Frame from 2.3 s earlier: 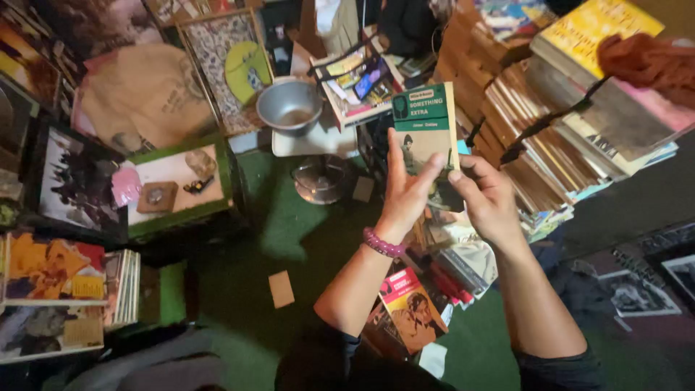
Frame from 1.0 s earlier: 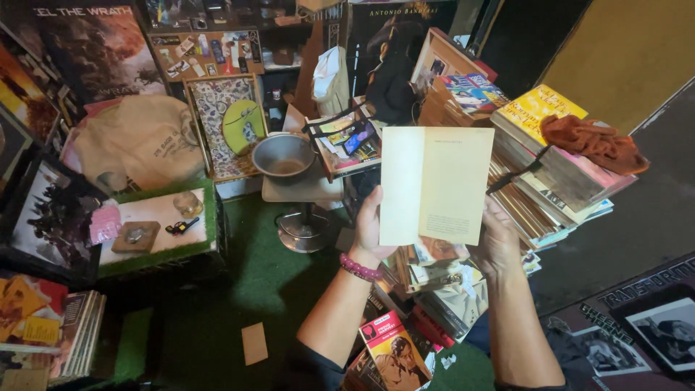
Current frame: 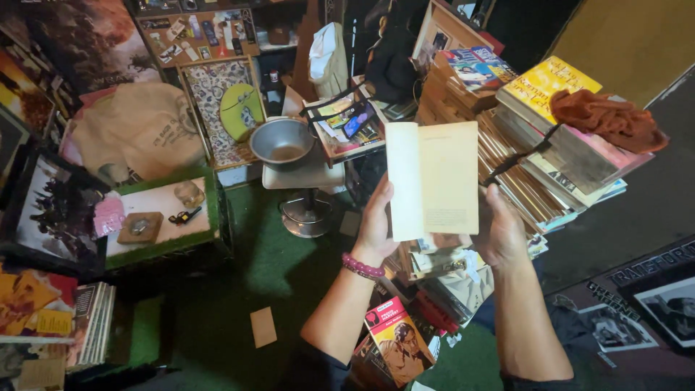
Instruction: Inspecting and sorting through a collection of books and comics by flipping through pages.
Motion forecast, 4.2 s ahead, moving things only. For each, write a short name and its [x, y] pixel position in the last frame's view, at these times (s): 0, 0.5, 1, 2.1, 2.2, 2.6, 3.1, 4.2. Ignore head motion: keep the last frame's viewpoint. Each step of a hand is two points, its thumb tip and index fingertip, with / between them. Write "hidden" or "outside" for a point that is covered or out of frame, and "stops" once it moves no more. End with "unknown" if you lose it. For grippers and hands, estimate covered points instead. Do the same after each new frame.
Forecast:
green paperback (Something Extra): [432, 180] [422, 188] [434, 197] [400, 330] [411, 340] stops
red and yellow paperback: [400, 341] [400, 341] [400, 341] [339, 303] [350, 311] [364, 316] [357, 305] [495, 279]
left hand: [395, 186]/[399, 160] [365, 190]/[400, 173] [412, 201]/[400, 172] [313, 290]/[315, 284] [322, 294]/[321, 286] [389, 319]/[336, 280] [292, 290]/[323, 278] [430, 223]/[414, 203]
right hand: [493, 188]/[473, 184] [475, 203]/[467, 200] [478, 201]/[472, 193] [395, 331]/[401, 306] [382, 323]/[381, 304] [384, 342]/[377, 327] [421, 315]/[411, 305] [511, 259]/[532, 254]

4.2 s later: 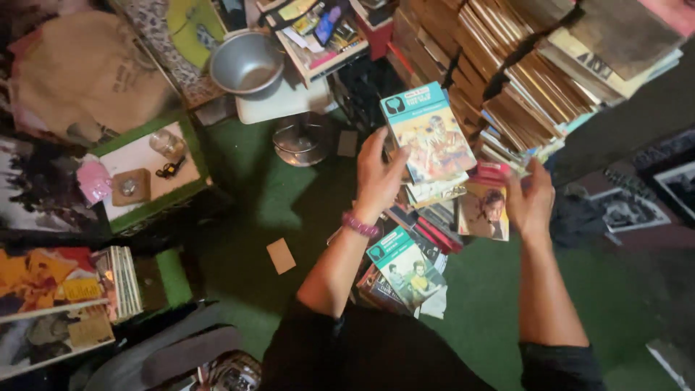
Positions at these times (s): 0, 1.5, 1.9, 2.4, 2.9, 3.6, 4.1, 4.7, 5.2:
red and yellow paperback: [484, 203] [494, 214] stops
teal paperback (Sweet Is the Web): [428, 135] [418, 141] [412, 155] [408, 171] [398, 197] [408, 265] [432, 293] stops
purple paperback: hidden hidden hidden hidden [416, 130] [416, 130] [466, 122] [483, 157] [445, 141]
left hand: [409, 151]/[388, 128] [346, 145]/[367, 124] [339, 160]/[370, 129] [343, 167]/[373, 142] [339, 193]/[370, 166] [400, 247]/[370, 228] [428, 178]/[380, 150] [466, 171]/[405, 106] [342, 151]/[368, 118]
right hand: [504, 172]/[529, 162] [487, 131]/[478, 124] [482, 147]/[470, 145] [475, 155]/[458, 155] [462, 186]/[452, 186] [466, 187]/[482, 177] [480, 138]/[491, 132] [507, 163]/[487, 142] [517, 139]/[508, 122]

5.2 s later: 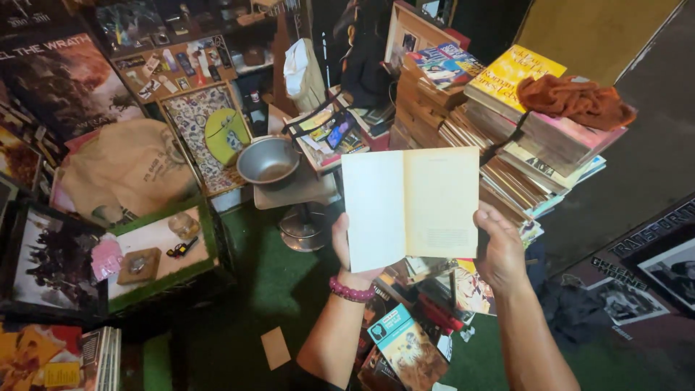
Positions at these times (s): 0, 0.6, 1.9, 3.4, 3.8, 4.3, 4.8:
purple paperback: [410, 206] [417, 229] [418, 280] [413, 358] stops
pink paperback: [414, 208] [414, 208] [414, 208] [427, 216] [428, 223] [426, 227] [419, 241]
left hand: [339, 220]/[362, 195] [355, 228]/[391, 205] [335, 271]/[378, 260] [457, 227]/[406, 181] [366, 230]/[385, 213] [354, 234]/[375, 219] [355, 251]/[390, 231]
right hand: [480, 213]/[473, 200] [467, 239]/[455, 232] [472, 286]/[466, 280] [460, 251]/[451, 222] [489, 232]/[479, 218] [495, 239]/[485, 227] [474, 253]/[471, 242]

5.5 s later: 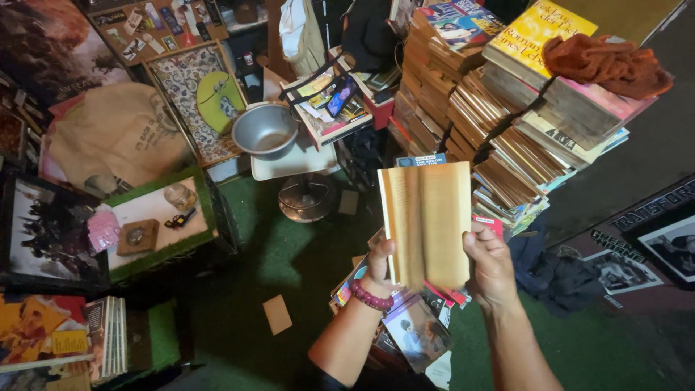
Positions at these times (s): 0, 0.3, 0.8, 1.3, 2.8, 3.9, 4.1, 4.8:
pink paperback: [426, 225] [425, 227] [403, 280] [422, 317] [421, 318] hidden hidden hidden
blue paperback (The Whispering title, couple on cover): [421, 161] [421, 161] [421, 161] [421, 161] [422, 206] [403, 271] [408, 302] [419, 309]
orange paperback (Master of Forrestmead): hidden hidden hidden hidden hidden [431, 191] [431, 191] [439, 179]
left hand: [397, 246]/[420, 218] [361, 233]/[396, 217] [391, 289]/[373, 250] [414, 339]/[409, 326] [358, 206]/[382, 191] [431, 291]/[387, 257] [412, 326]/[412, 300] [425, 226]/[405, 201]
right hand: [470, 237]/[465, 227] [484, 230]/[472, 225] [436, 290]/[423, 275] [466, 228]/[482, 215] [480, 217]/[472, 209] [436, 294]/[428, 283] [433, 310]/[428, 297] [462, 191]/[466, 187]

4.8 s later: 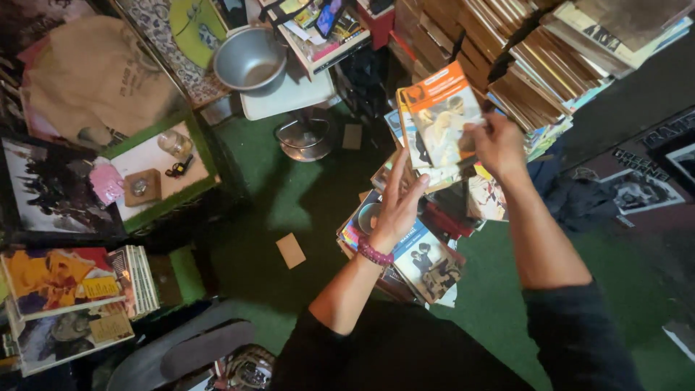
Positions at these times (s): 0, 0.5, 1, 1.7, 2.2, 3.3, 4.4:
orange paperback (Master of Forrestmead): [445, 115] [423, 175] [417, 188] [418, 192] [425, 203] [421, 204] [421, 216]
left hand: [430, 172]/[406, 144] [453, 187]/[392, 133] [373, 193]/[387, 174] [358, 194]/[379, 182] [424, 237]/[411, 176] [371, 207]/[368, 196] [371, 221]/[375, 202]
right hand: [470, 128]/[474, 123] [451, 220]/[444, 181] [495, 183]/[480, 172] [482, 199]/[476, 187] [464, 212]/[458, 200] [498, 204]/[491, 192] [483, 215]/[472, 208]

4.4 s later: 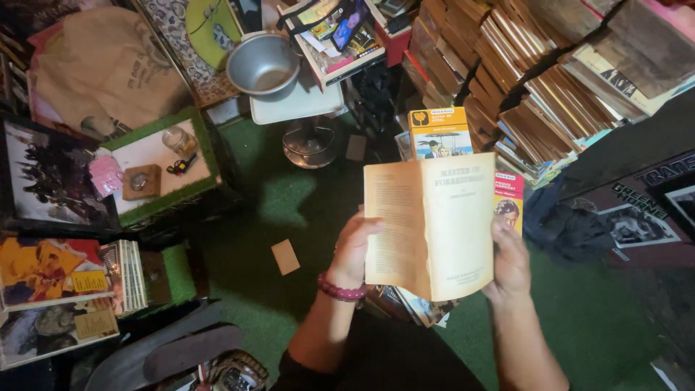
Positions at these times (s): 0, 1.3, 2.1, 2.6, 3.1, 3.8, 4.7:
orange paperback (Master of Forrestmead): [430, 225] [434, 208] [437, 286] stops
yellow-orange paperback with couple on cover: [440, 134] [440, 134] [440, 134] [466, 130] [482, 177] [464, 199] [454, 203]
left hand: [380, 227]/[385, 208] [369, 206]/[399, 189] [410, 224]/[393, 193] [459, 171]/[422, 136] [499, 184]/[440, 114] [377, 182]/[393, 175] [434, 222]/[424, 175]
right hand: [494, 228]/[483, 221] [493, 213]/[482, 201] [477, 202]/[495, 187] [486, 146]/[489, 142] [480, 198]/[475, 166] [516, 201]/[509, 182] [423, 240]/[431, 210]

